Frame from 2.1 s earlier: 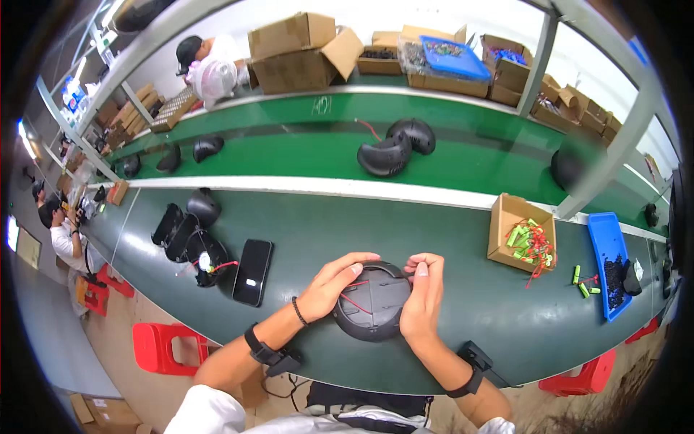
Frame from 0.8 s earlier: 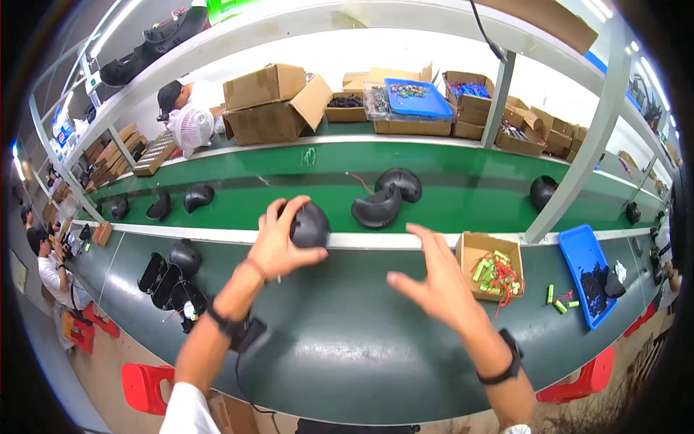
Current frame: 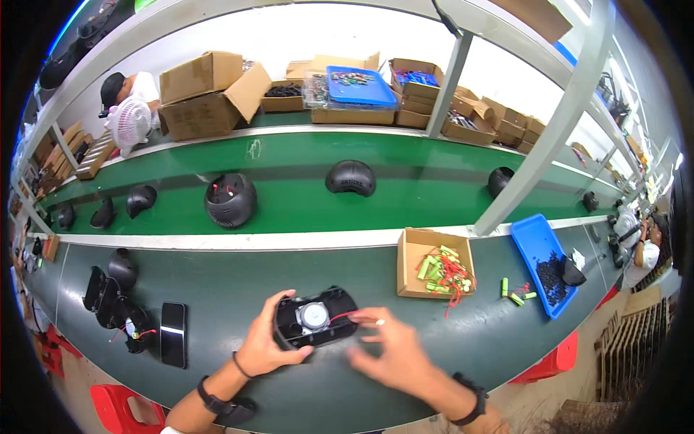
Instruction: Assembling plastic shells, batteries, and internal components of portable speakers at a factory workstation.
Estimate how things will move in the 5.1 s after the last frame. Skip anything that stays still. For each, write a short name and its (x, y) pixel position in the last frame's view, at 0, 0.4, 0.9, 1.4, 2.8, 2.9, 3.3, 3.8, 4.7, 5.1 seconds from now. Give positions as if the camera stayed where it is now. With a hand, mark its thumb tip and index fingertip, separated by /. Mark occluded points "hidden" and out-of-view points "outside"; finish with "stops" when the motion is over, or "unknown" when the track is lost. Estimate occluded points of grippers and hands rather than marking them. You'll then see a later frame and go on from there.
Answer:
black half shell with speaker driver: (314, 318) (321, 334) (318, 340) (316, 341) (299, 342) (299, 341) (300, 342) (314, 338) (333, 328) (326, 319)
green battery with red lead: hidden hidden (395, 318) (309, 356) (303, 341) (302, 340) (302, 341) (313, 332) (329, 319) (315, 303)
left hand: (315, 351)/(291, 288) (315, 369)/(306, 307) (316, 370)/(304, 304) (314, 374)/(302, 305) (290, 358)/(286, 347) (291, 360)/(290, 350) (297, 360)/(296, 352) (301, 365)/(307, 348) (328, 339)/(337, 292) (317, 318)/(316, 278)
right hand: (352, 344)/(362, 314) (421, 267)/(427, 250) (390, 326)/(405, 301) (319, 362)/(313, 350) (311, 355)/(308, 307) (310, 353)/(308, 305) (309, 351)/(311, 304) (313, 347)/(331, 294) (322, 337)/(357, 281) (335, 341)/(345, 294)

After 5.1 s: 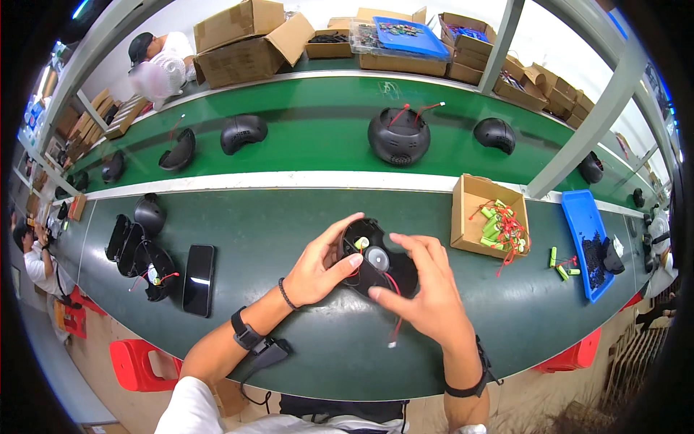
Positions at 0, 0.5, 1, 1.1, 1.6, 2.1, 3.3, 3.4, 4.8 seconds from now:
black half shell with speaker driver: (375, 260) (367, 234) (364, 234) (366, 234) (364, 238) (353, 230) (333, 271) (336, 276) (364, 317)
black domed cover shell: (494, 133) (494, 133) (494, 133) (494, 133) (494, 133) (494, 133) (607, 179) (611, 185) (398, 302)
green battery with red lead: (361, 244) (366, 244) (360, 250) (357, 248) (353, 259) (327, 221) (347, 247) (350, 252) hidden
left hand: (362, 261)/(364, 217) (360, 253)/(343, 201) (364, 257)/(326, 213) (365, 257)/(321, 211) (362, 264)/(316, 218) (338, 236)/(313, 206) (344, 259)/(344, 232) (346, 262)/(346, 235) (373, 301)/(392, 266)
right hand: (380, 289)/(398, 234) (392, 257)/(396, 254) (391, 252)/(390, 254) (394, 253)/(393, 253) (398, 260)/(403, 255) (361, 281)/(365, 280) (595, 178)/(614, 174) (601, 187)/(619, 185) (366, 362)/(401, 278)

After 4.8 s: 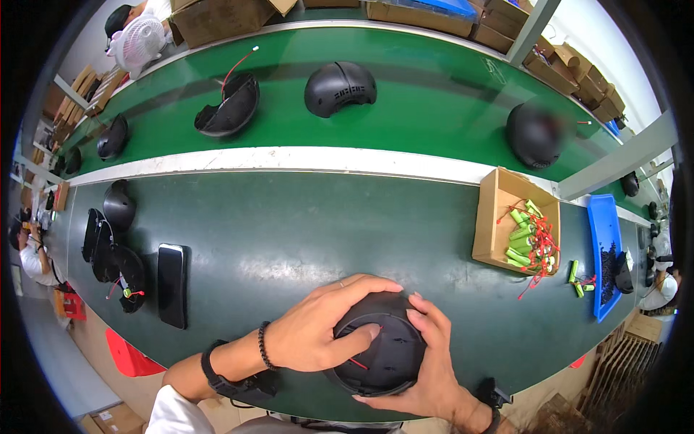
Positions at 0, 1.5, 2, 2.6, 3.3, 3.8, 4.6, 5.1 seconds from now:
black half shell with speaker driver: (358, 349) (332, 354) (341, 406) (340, 400) (323, 392) (365, 419) (367, 404) (378, 415)
black domed cover shell: (401, 342) (384, 371) (384, 424) (384, 402) (368, 377) (394, 384) (387, 367) (397, 372)
left hand: (370, 331)/(397, 286) (329, 282)/(351, 282) (357, 415)/(380, 328) (351, 427)/(369, 338) (323, 429)/(344, 330) (357, 428)/(369, 324) (372, 430)/(388, 357) (376, 413)/(395, 347)
right hand: (358, 390)/(408, 310) (325, 374)/(425, 328) (339, 410)/(395, 343) (346, 421)/(390, 352) (325, 416)/(377, 345) (394, 404)/(396, 350) (417, 407)/(404, 351) (432, 375)/(410, 326)

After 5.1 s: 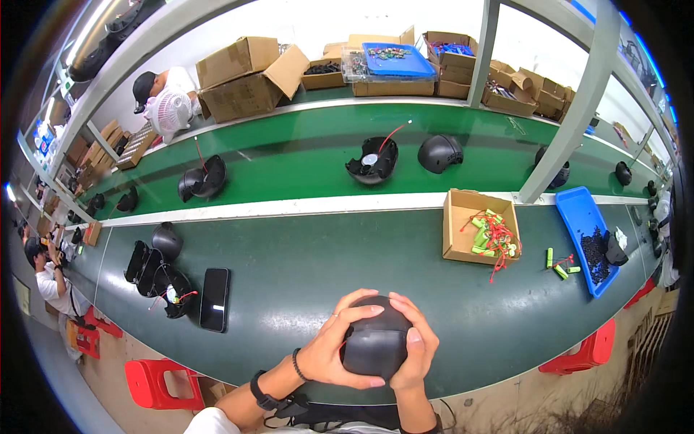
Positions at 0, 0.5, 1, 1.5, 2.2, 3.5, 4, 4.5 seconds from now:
black half shell with speaker driver: (371, 352) (274, 325) (187, 251) (182, 243) stops
black domed cover shell: (382, 321) (290, 295) (196, 238) stops
black half shell with speaker driver: (372, 161) (372, 161) (372, 161) (406, 165) (348, 261) (346, 288) (335, 292) (334, 288)
green battery with red lead: hidden hidden hidden hidden hidden (476, 223) (541, 161) (492, 223)
green battery with red lead: hidden hidden hidden hidden hidden (467, 209) (505, 210) (535, 240)
left hand: (380, 384)/(380, 308) (312, 350)/(295, 278) (211, 248)/(190, 207) (355, 247)/(336, 195) (340, 290)/(315, 234) (355, 323)/(341, 261) (354, 329)/(340, 265) (348, 325)/(334, 260)
right hand: (413, 330)/(394, 302) (432, 329)/(432, 303) (409, 338)/(415, 304) (414, 155)/(436, 146) (481, 204)/(478, 202) (471, 235)/(468, 202) (552, 186)/(554, 162) (621, 349)/(627, 335)

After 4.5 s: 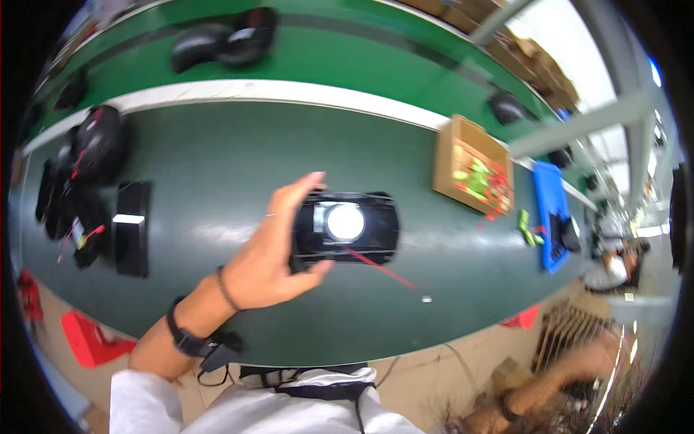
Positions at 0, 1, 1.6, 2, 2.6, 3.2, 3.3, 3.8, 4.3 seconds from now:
black half shell with speaker driver: (345, 228) (385, 271) (366, 288) (342, 298) (342, 294) (356, 268) (356, 267) (388, 264) (393, 245)
green battery with red lead: (542, 188) (364, 285) (343, 285) (317, 290) (318, 288) (339, 261) (338, 260) (369, 248) (367, 245)
green battery with red lead: (525, 206) (543, 272) stops
left hand: (325, 264)/(318, 173) (348, 299)/(365, 218) (330, 298)/(364, 227) (315, 300)/(294, 280) (305, 299)/(304, 289) (324, 289)/(328, 276) (321, 290)/(327, 276) (365, 274)/(377, 205) (366, 264)/(377, 189)
right hand: (583, 341)/(588, 331) (369, 296)/(385, 279) (355, 300)/(369, 264) (333, 307)/(346, 258) (331, 304)/(349, 256) (345, 285)/(382, 218) (346, 283)/(384, 216) (360, 274)/(404, 212) (398, 270)/(403, 263)

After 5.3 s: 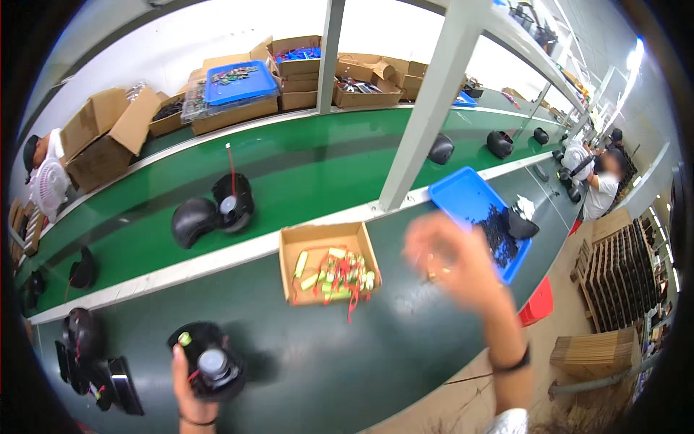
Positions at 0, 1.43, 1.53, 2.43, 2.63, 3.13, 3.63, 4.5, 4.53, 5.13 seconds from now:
black half shell with speaker driver: (208, 361) (235, 320) (235, 321) hidden hidden (251, 375) (252, 391) (247, 393) (246, 393) (243, 369)
black domed cover shell: (440, 148) (440, 148) (440, 148) (311, 130) (321, 130) (310, 354) (308, 381) (305, 383) (303, 383) (304, 348)
green battery with red lead: (184, 339) hidden hidden hidden hidden (265, 352) hidden hidden hidden hidden
left hand: (171, 350)/(195, 334) (237, 365)/(242, 328) (242, 363)/(246, 325) (240, 368)/(251, 321) (246, 373)/(254, 327) (253, 361)/(262, 330) (256, 375)/(267, 344) (236, 361)/(272, 352) (235, 361)/(271, 353) (218, 394)/(220, 321)
right hand: (411, 260)/(411, 238) (414, 120)/(421, 109) (490, 110)/(488, 105) (294, 136)/(309, 103) (306, 140)/(316, 111) (291, 403)/(295, 328) (279, 430)/(292, 359) (275, 433)/(290, 360) (275, 433)/(289, 359) (261, 415)/(304, 325)

